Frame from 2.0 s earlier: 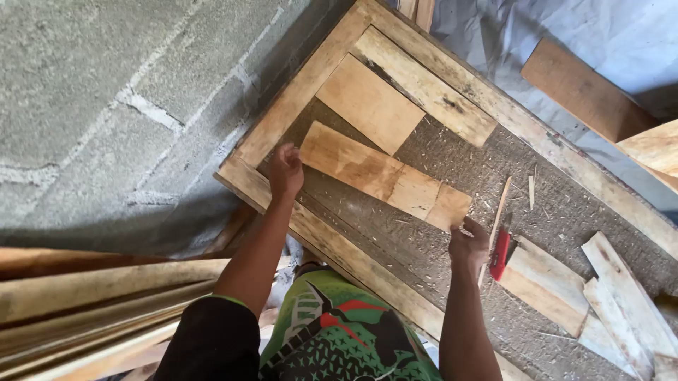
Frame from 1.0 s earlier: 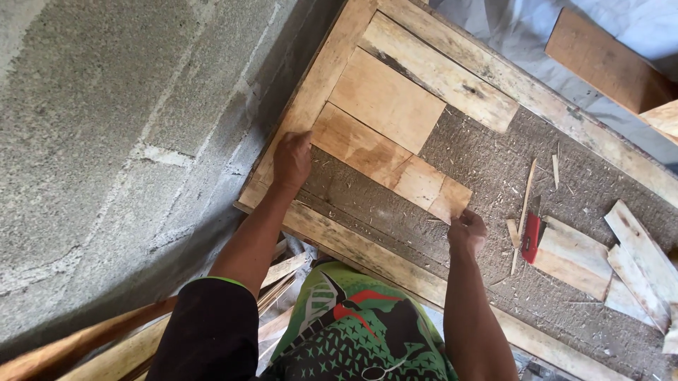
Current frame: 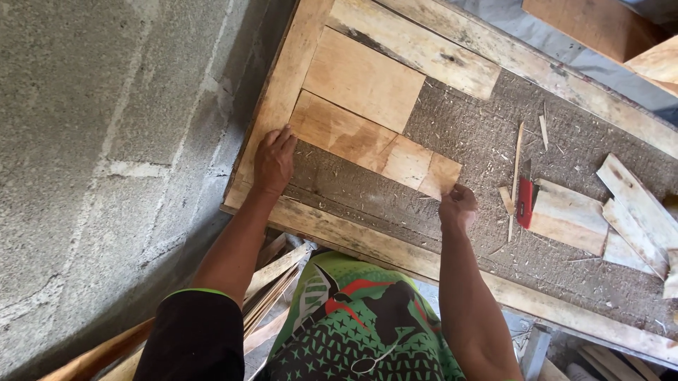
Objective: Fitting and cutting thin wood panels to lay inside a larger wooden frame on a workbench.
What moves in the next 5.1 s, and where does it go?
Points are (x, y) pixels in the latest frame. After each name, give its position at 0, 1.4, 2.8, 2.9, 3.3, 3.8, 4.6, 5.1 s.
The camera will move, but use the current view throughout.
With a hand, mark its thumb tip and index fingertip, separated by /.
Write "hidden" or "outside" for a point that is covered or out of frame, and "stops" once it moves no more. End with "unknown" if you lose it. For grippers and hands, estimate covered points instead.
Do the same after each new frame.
narrow tan veneer strip: (374, 145) (377, 147) (377, 149) (378, 148) (379, 148) (378, 146) (377, 145) (490, 172)
left hand: (291, 146)/(293, 135) (293, 151)/(293, 131) (311, 135)/(302, 110) (311, 135)/(302, 110) (311, 134)/(302, 110) (313, 133)/(280, 95) (311, 134)/(283, 94) (324, 125)/(284, 88)
right hand: (445, 192)/(455, 188) (450, 193)/(459, 185) (451, 191)/(455, 190) (451, 190)/(456, 189) (450, 191)/(454, 190) (454, 191)/(459, 186) (453, 186)/(454, 186) (619, 197)/(611, 198)

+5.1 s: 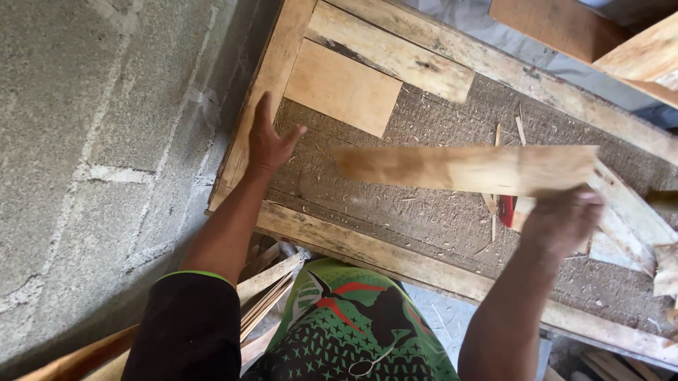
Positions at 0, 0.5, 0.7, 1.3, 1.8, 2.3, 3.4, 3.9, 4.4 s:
narrow tan veneer strip: (466, 169) (460, 211) (406, 189) (365, 165) (367, 152) (367, 148) stops
left hand: (305, 126)/(265, 90) (435, 203)/(438, 186) (365, 172)/(370, 171) (308, 155)/(310, 159) (273, 140)/(271, 129) (272, 151)/(283, 129) (280, 147)/(283, 125) stops
right hand: (587, 189)/(580, 191) (456, 146)/(461, 128) (417, 165)/(440, 132) (449, 205)/(449, 200) (446, 192)/(448, 188) (446, 185)/(447, 182) stops

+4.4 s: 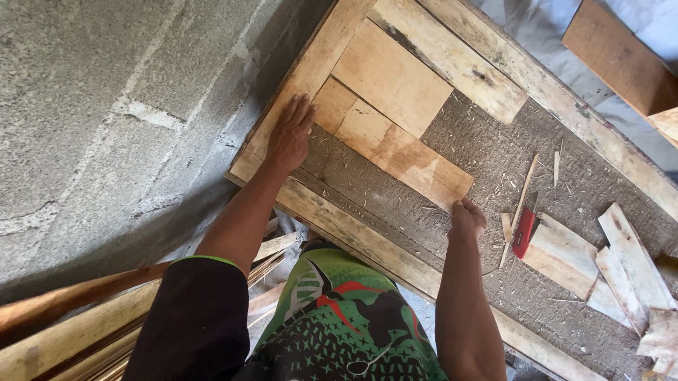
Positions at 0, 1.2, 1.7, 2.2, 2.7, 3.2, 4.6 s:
narrow tan veneer strip: (392, 144) (396, 142) (497, 201) (420, 171) (385, 149) (398, 150) (396, 147)
left hand: (307, 126)/(314, 104) (312, 126)/(310, 99) (397, 150)/(402, 138) (385, 151)/(385, 156) (342, 137)/(345, 137) (313, 122)/(312, 117) (313, 128)/(320, 115)
right hand: (457, 201)/(462, 200) (463, 200)/(468, 198) (631, 193)/(651, 175) (516, 148)/(551, 136) (460, 209)/(464, 207) (463, 209)/(464, 207) (461, 201)/(467, 201)

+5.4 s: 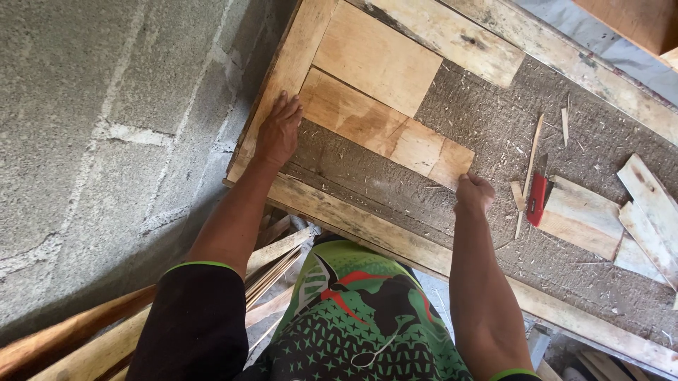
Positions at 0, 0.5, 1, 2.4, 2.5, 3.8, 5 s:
left hand: (296, 119)/(300, 107) (297, 119)/(300, 109) (295, 120)/(297, 107) (321, 79)/(314, 53) (320, 77)/(314, 53) stops
right hand: (463, 175)/(467, 175) (456, 175)/(463, 174) (454, 176)/(462, 176) (415, 129)/(426, 104) (411, 124)/(424, 97) (415, 88)/(422, 90) (415, 89)/(421, 90)

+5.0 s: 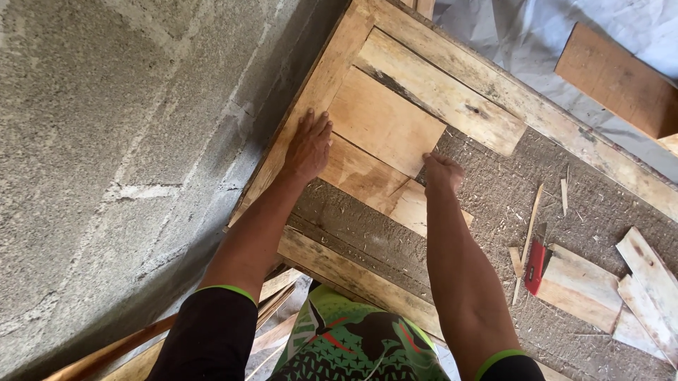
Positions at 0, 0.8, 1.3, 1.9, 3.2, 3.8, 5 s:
left hand: (331, 140)/(329, 119) (329, 140)/(329, 119) (306, 123)/(320, 106) (356, 249)/(335, 218) (494, 348)/(500, 312) (498, 348)/(496, 309) (491, 339)/(493, 299)
right hand: (426, 157)/(431, 157) (424, 156)/(431, 156) (452, 183)/(461, 173) (480, 326)/(490, 322) (650, 351)/(666, 345) (663, 339)/outside outside

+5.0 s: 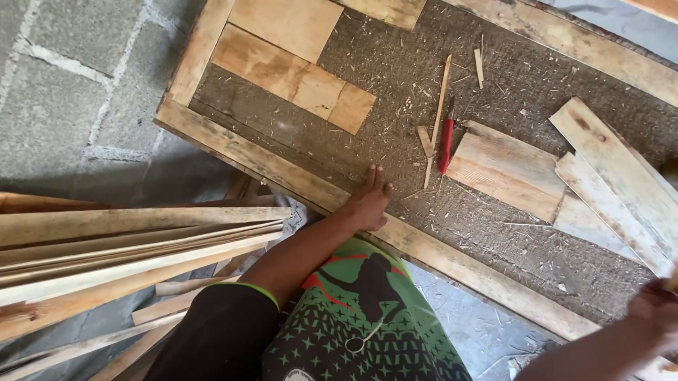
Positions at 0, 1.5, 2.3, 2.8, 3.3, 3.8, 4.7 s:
large dark-stained veneer sheet: (672, 280) (423, 131) (387, 134) (359, 147) (331, 138) (322, 145) (316, 127)
red utility knife: (446, 144) hidden (530, 248) (493, 239) (454, 218) (441, 212) (440, 227)
left hand: (384, 222)/(387, 182) (293, 117)/(291, 115) (272, 114)/(270, 112) (250, 113)/(248, 113) (231, 121)/(228, 118) (225, 127)/(222, 126) (251, 120)/(246, 118)
right hand: outside (434, 162)/(452, 147) (537, 232)/(526, 211) (467, 226)/(474, 220) (432, 215)/(438, 212) (419, 214)/(426, 208) (418, 222)/(428, 217)

